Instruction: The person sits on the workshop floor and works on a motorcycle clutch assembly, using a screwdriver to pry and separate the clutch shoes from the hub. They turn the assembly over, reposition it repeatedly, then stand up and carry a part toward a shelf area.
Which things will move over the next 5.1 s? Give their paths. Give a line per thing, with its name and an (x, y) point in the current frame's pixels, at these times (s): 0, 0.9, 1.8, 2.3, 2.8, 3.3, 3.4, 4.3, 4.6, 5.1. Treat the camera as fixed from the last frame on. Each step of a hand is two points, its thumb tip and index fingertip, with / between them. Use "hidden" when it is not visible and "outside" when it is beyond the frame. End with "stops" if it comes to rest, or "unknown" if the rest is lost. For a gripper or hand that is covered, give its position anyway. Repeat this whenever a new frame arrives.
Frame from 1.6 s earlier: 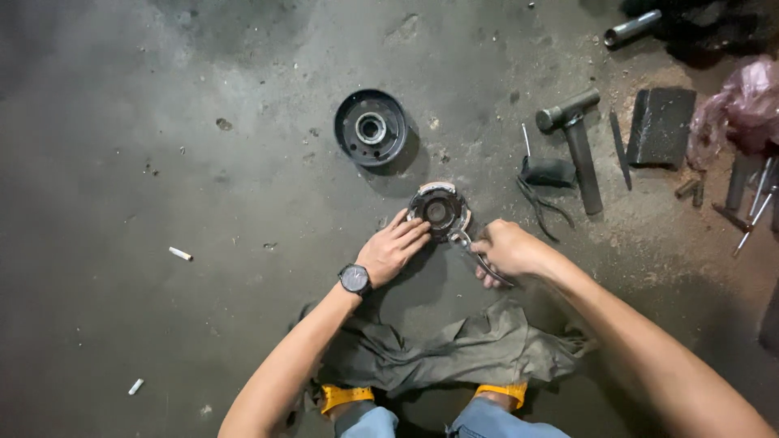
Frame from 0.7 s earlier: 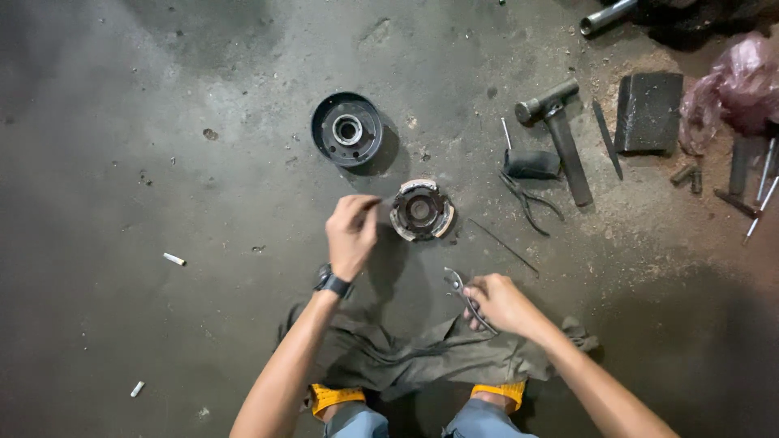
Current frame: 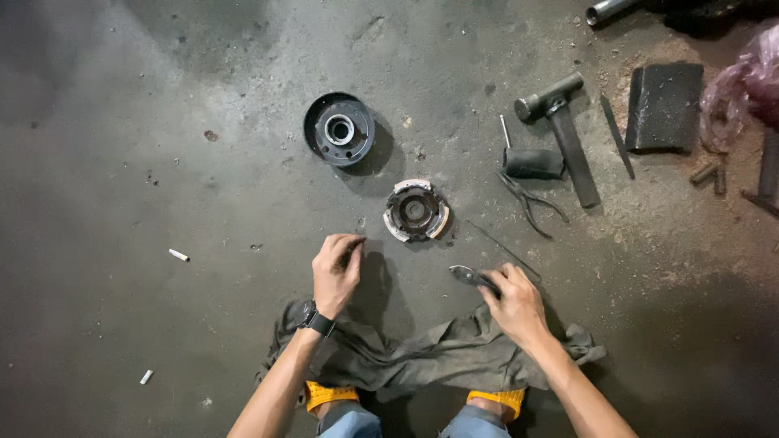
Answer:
three-shoe clutch assembly: (416, 211) (406, 195) (416, 243) (377, 226) (377, 205) (393, 217) (396, 217) (406, 201) (392, 215) (392, 215)
steel slip-joint pliers: (475, 279) (456, 256) (456, 256) (456, 256) (456, 256) (456, 256) (456, 256) (456, 256) (450, 264) (442, 278)
left hand: (359, 245)/(358, 237) (407, 235)/(401, 167) (421, 270)/(397, 203) (343, 223)/(377, 210) (383, 237)/(370, 175) (397, 239)/(372, 198) (376, 218)/(371, 201) (409, 236)/(386, 177) (408, 250)/(412, 243) (359, 224)/(367, 217)
right hand: (482, 289)/(484, 275) (443, 223)/(445, 205) (452, 251)/(455, 263) (432, 233)/(428, 245) (462, 191)/(465, 199) outside outside (445, 185)/(442, 180) (426, 246)/(426, 237) (433, 274)/(440, 244)

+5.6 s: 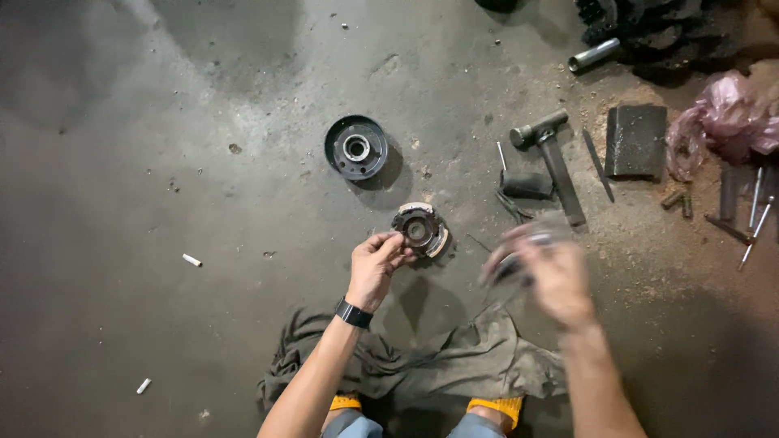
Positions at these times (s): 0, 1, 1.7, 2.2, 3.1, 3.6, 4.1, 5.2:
steel slip-joint pliers: (516, 258) (425, 253) (425, 249) (465, 270) (443, 267) stops
left hand: (395, 236)/(400, 234) (408, 240)/(403, 236) (411, 241)/(404, 236) (380, 241)/(379, 230) (423, 262)/(426, 195) (346, 240)/(341, 237) (382, 262)/(387, 253) (416, 283)/(420, 282)
right hand: (523, 239)/(507, 240) (422, 257)/(425, 260) (423, 252)/(427, 256) (464, 282)/(461, 298) (438, 274)/(439, 275) (431, 273)/(445, 286) (429, 271)/(440, 280) (428, 269)/(441, 279)

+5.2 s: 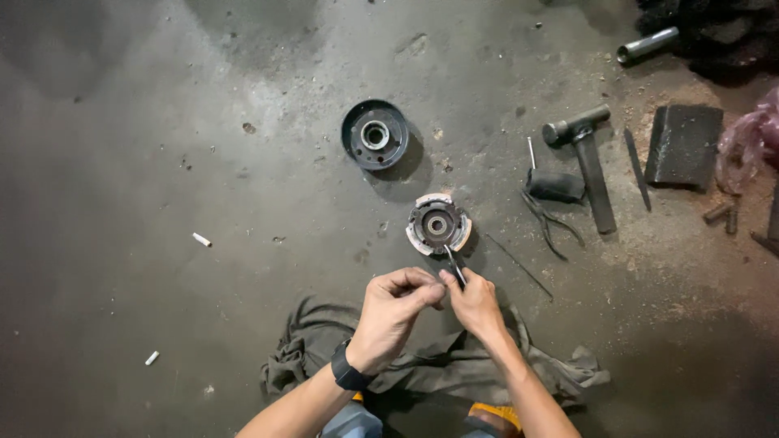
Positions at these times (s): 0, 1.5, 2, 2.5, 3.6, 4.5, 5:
left hand: (435, 291)/(439, 289) (419, 268)/(424, 267) (367, 246)/(363, 240) (375, 291)/(374, 285) (450, 309)/(453, 310) (431, 249)/(431, 240) (436, 245)/(432, 239)

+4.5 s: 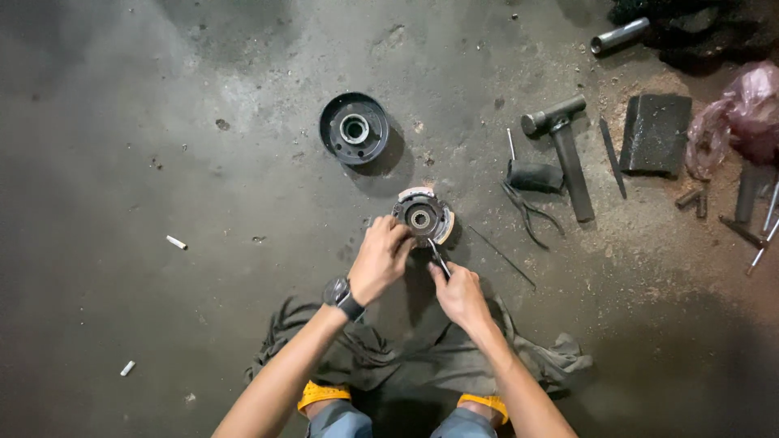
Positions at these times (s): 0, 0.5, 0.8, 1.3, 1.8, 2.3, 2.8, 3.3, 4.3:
three-shoe clutch assembly: (422, 218) (423, 217) (424, 216) (427, 216) (426, 219) (436, 221) (435, 222) (435, 221) (436, 228)
steel slip-joint pliers: (439, 259) (439, 259) (440, 258) (441, 259) (447, 270) (466, 268) (464, 262) (455, 255) (453, 255)
left hand: (412, 242)/(412, 233) (418, 238)/(414, 231) (420, 239)/(417, 234) (420, 252)/(422, 232) (419, 252)/(423, 233) (410, 260)/(429, 240) (415, 263)/(430, 243) (416, 264)/(431, 244) (415, 268)/(431, 249)
right hand: (433, 264)/(440, 269) (434, 265)/(440, 269) (435, 264)/(443, 270) (435, 265)/(443, 272) (445, 283)/(449, 284) (456, 253)/(458, 264) (453, 247)/(463, 262) (451, 248)/(464, 257) (452, 260)/(466, 261)

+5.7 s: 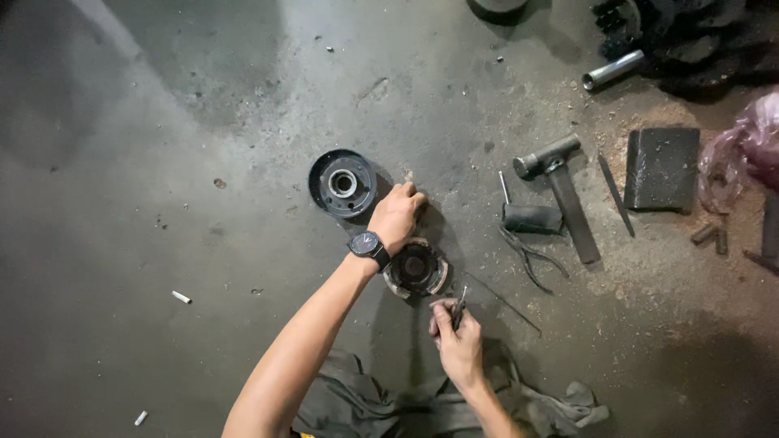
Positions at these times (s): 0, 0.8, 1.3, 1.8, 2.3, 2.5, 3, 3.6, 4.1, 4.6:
three-shoe clutch assembly: (415, 268) (415, 268) (415, 268) (415, 268) (415, 268) (415, 268) (424, 273) (418, 286) (423, 271) (422, 269)
steel slip-joint pliers: (459, 311) (433, 277) (421, 277) (418, 274) (461, 283) (520, 322) (481, 315) (449, 321) (444, 301) (444, 300)
left hand: (413, 210)/(421, 202) (403, 262)/(404, 258) (406, 274)/(397, 266) (404, 276)/(396, 268) (353, 264)/(351, 258) (352, 278)/(355, 253) (408, 292)/(437, 248) (408, 321)/(426, 247) (403, 304)/(425, 243) (347, 265)/(341, 262)
right hand: (438, 308)/(433, 310) (430, 285)/(433, 294) (421, 292)/(431, 287) (421, 288)/(426, 288) (451, 290)/(447, 300) (502, 315)/(495, 312) (478, 323)/(472, 326) (445, 331)/(456, 339) (435, 312)/(443, 317) (436, 304)/(442, 321)

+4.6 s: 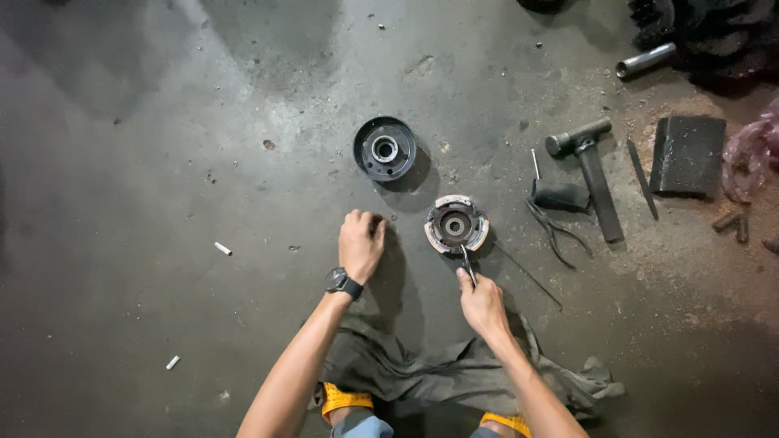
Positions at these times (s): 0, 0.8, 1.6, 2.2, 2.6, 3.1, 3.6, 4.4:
steel slip-joint pliers: (470, 268) (467, 266) (473, 267) (467, 265) (468, 265) (471, 264) (468, 265) (482, 281)
left hand: (383, 223)/(378, 220) (432, 297)/(451, 299) (434, 267)/(443, 269) (451, 238)/(451, 232) (453, 241)/(453, 235) (451, 256)/(453, 237) (449, 252)/(454, 235) (443, 258)/(452, 243)
right hand: (462, 270)/(466, 288) (459, 270)/(464, 287) (461, 271)/(460, 281) (463, 271)/(464, 278) (463, 272)/(465, 278) (464, 269)/(468, 284) (464, 270)/(468, 282) (482, 280)/(480, 285)

